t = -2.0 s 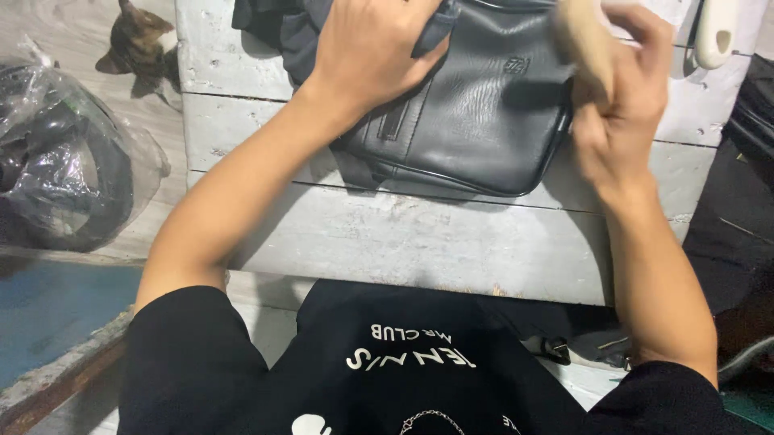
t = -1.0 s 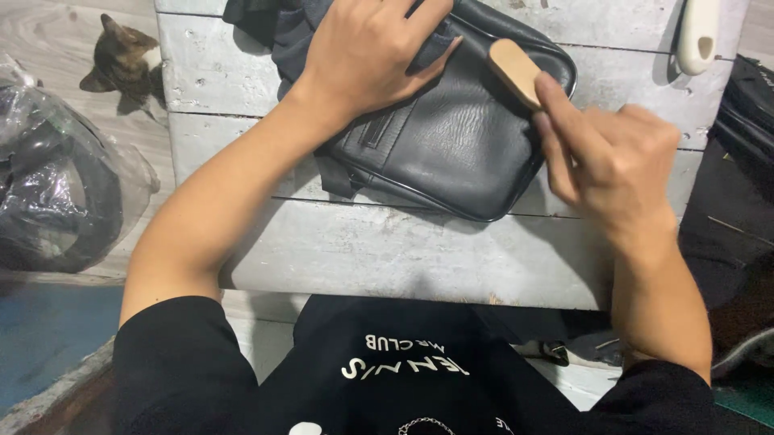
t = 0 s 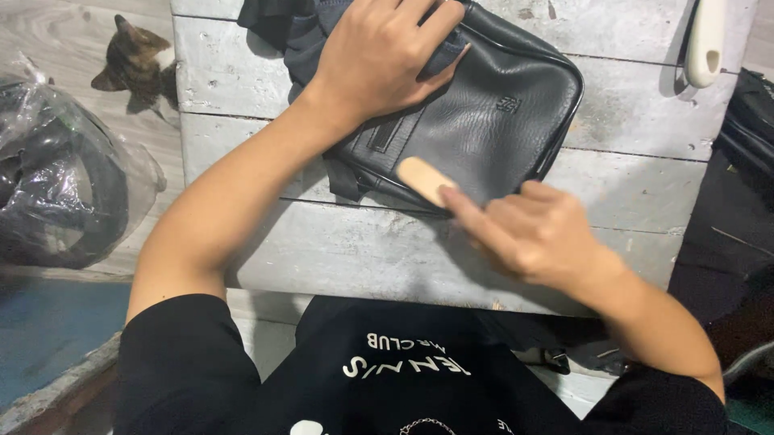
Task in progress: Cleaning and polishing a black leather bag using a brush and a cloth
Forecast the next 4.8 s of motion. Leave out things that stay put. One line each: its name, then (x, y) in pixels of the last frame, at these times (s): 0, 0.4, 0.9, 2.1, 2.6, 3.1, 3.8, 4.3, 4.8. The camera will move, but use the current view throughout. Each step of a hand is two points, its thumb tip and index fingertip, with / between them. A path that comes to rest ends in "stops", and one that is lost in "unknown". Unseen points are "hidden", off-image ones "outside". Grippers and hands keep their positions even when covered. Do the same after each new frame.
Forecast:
wooden brush: (440, 190) (491, 189) (518, 192) (558, 93) (528, 88) (517, 66) (534, 80) (465, 144) (472, 100)
right hand: (483, 207)/(456, 183) (530, 221)/(497, 186) (547, 225)/(523, 197) (599, 113)/(562, 88) (575, 112)/(530, 82) (552, 124)/(508, 73) (561, 131)/(532, 96) (504, 161)/(477, 120) (516, 135)/(484, 101)

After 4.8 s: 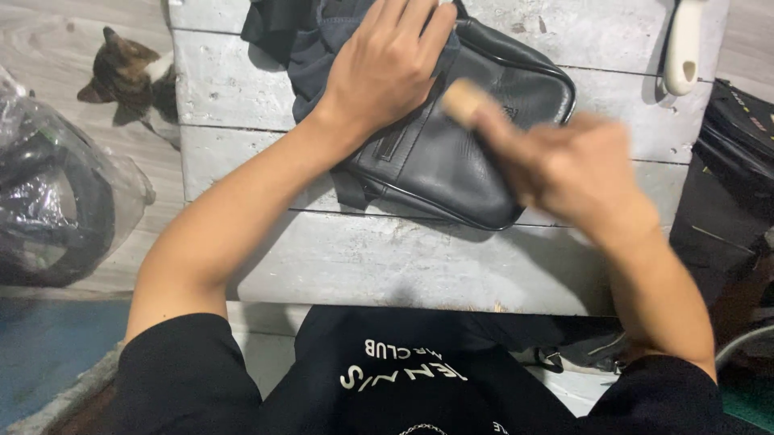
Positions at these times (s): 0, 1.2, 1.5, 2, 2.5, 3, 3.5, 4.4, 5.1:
wooden brush: (474, 111) (458, 193) (480, 170) (516, 170) (543, 110) (505, 209) (538, 110) (487, 154) (455, 176)
left hand: (423, 37)/(444, 12) (425, 37)/(444, 21) (432, 59)/(441, 27) (451, 58)/(446, 19) (447, 54)/(442, 23) (438, 55)/(444, 19) (442, 62)/(442, 25) stops
right hand: (517, 144)/(486, 112) (517, 216)/(474, 184) (551, 197)/(501, 160) (565, 194)/(527, 169) (574, 165)/(550, 140) (561, 226)/(523, 201) (572, 159)/(546, 137) (537, 164)/(494, 135) (506, 195)/(472, 164)

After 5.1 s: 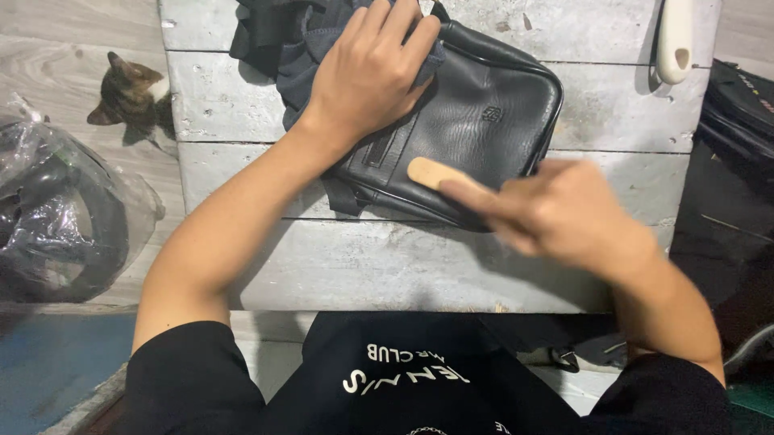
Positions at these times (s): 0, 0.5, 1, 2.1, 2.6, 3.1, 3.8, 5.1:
black leather bag: (443, 128) (442, 130) (442, 127) (447, 166) (439, 160) (452, 198) (452, 181) (446, 191)
wooden brush: (445, 179) (484, 101) (435, 183) (524, 61) (536, 50) stops
dark grey cloth: (302, 65) (305, 65) (303, 63) (385, 64) (383, 55) (407, 78) (379, 89) (407, 80)
left hand: (429, 72)/(423, 32) (428, 73)/(422, 38) (429, 70)/(421, 36) (445, 128)/(453, 118) (470, 97)/(482, 91) (484, 146)/(499, 145) (448, 151)/(451, 146) (494, 127)/(529, 116)
right hand: (498, 196)/(461, 166) (515, 150)/(481, 114) (479, 205)/(443, 175) (530, 84)/(534, 60) (540, 77)/(542, 67) (536, 79)/(551, 75) (533, 82)/(551, 76) (533, 84)/(554, 84)

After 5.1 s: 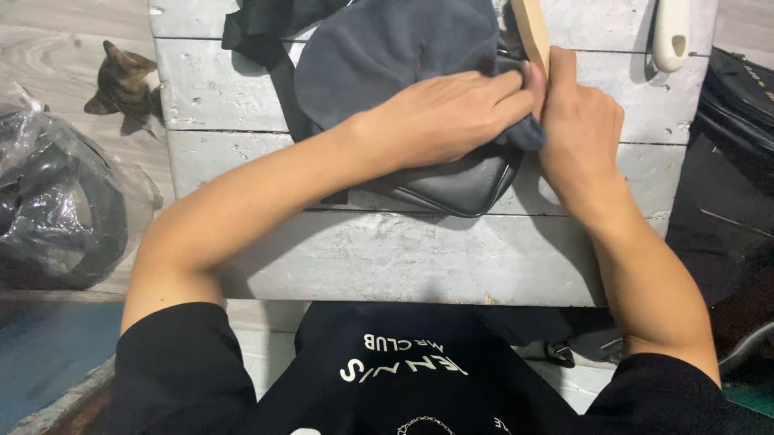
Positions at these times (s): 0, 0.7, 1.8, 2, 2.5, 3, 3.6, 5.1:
black leather bag: (441, 179) (408, 40) (437, 182) (441, 173) (421, 116) (416, 104) (416, 127) (414, 124)
wooden brush: (532, 36) (531, 40) (541, 43) (539, 40) (535, 37) (436, 140) (457, 110) (449, 150)
dark grey cloth: (399, 63) (408, 107) (401, 71) (401, 62) (436, 34) (401, 30) (408, 36) (414, 41)
left hand: (487, 112)/(523, 100) (483, 165)/(481, 176) (489, 120)/(491, 128) (503, 99)/(509, 100) (420, 34)/(427, 36) (388, 52)/outside (405, 58)/(399, 7) (403, 68)/(400, 13)
right hand: (530, 69)/(552, 69) (527, 70)/(551, 63) (533, 68)/(552, 67) (530, 75)/(551, 73) (528, 76)/(552, 72) (484, 159)/(465, 122) (468, 154)/(460, 109) (477, 170)/(456, 139)

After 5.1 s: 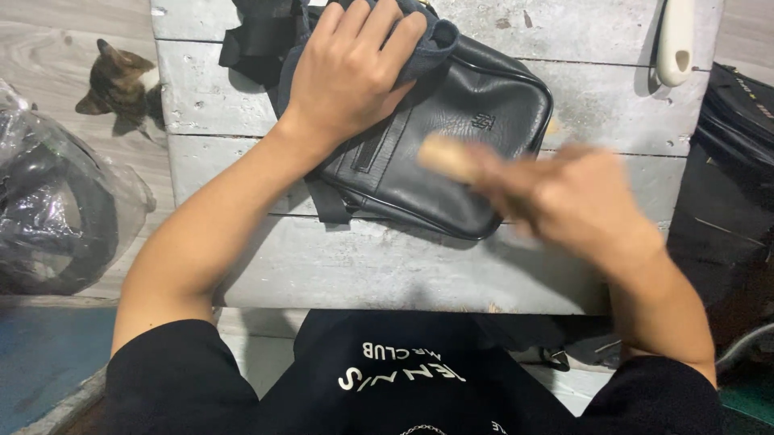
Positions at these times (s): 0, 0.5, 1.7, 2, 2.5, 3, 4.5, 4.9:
black leather bag: (421, 133) (419, 131) (424, 126) (424, 132) (423, 132) (432, 137) (474, 154) (477, 155)
wooden brush: (457, 161) (455, 165) (433, 165) (443, 191) (528, 117) (429, 204) (422, 202) (429, 202)
dark grey cloth: (423, 51) (423, 48) (426, 50) (423, 50) (424, 43) (379, 6) (393, 36) (400, 34)
left hand: (410, 77)/(412, 24) (413, 75)/(409, 25) (412, 74)/(413, 23) (407, 72)/(411, 23) (408, 72)/(411, 22) (399, 25)/outside (423, 28)/outside (431, 50)/outside
right hand: (485, 181)/(465, 149) (490, 183)/(477, 150) (454, 191)/(448, 151) (475, 200)/(455, 164) (541, 155)/(515, 124) (467, 216)/(445, 178) (470, 202)/(434, 174) (478, 200)/(445, 169)

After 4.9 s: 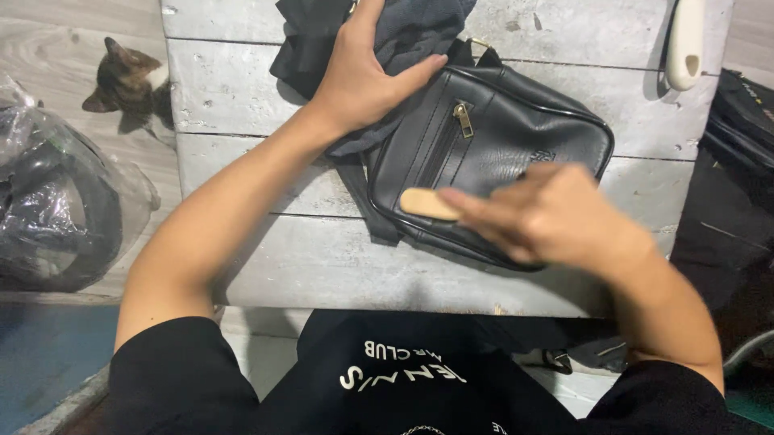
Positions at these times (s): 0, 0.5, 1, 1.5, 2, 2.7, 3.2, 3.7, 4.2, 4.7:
black leather bag: (486, 160) (483, 171) (489, 152) (480, 169) (489, 158) (486, 166) (490, 151) (471, 165) stops
wooden brush: (438, 205) (478, 133) (443, 170) (459, 95) (431, 182) (529, 78) (489, 173) (456, 126) (503, 101) (565, 117)
dark grey cloth: (411, 39) (424, 43) (423, 39) (416, 36) (418, 36) (418, 36) (419, 38) (438, 75) stops
left hand: (441, 55)/outside (450, 74)/outside (448, 71)/(439, 8) (436, 57)/outside (437, 60)/outside (436, 62)/outside (439, 63)/outside (448, 96)/(443, 60) (442, 101)/(445, 63) (444, 105)/(445, 64)
right hand: (486, 204)/(454, 173) (503, 150)/(486, 120) (472, 191)/(456, 153) (473, 134)/(464, 99) (477, 185)/(450, 161) (540, 117)/(537, 79) (519, 190)/(497, 152) (473, 153)/(467, 119) (537, 128)/(516, 92) (592, 152)/(575, 104)

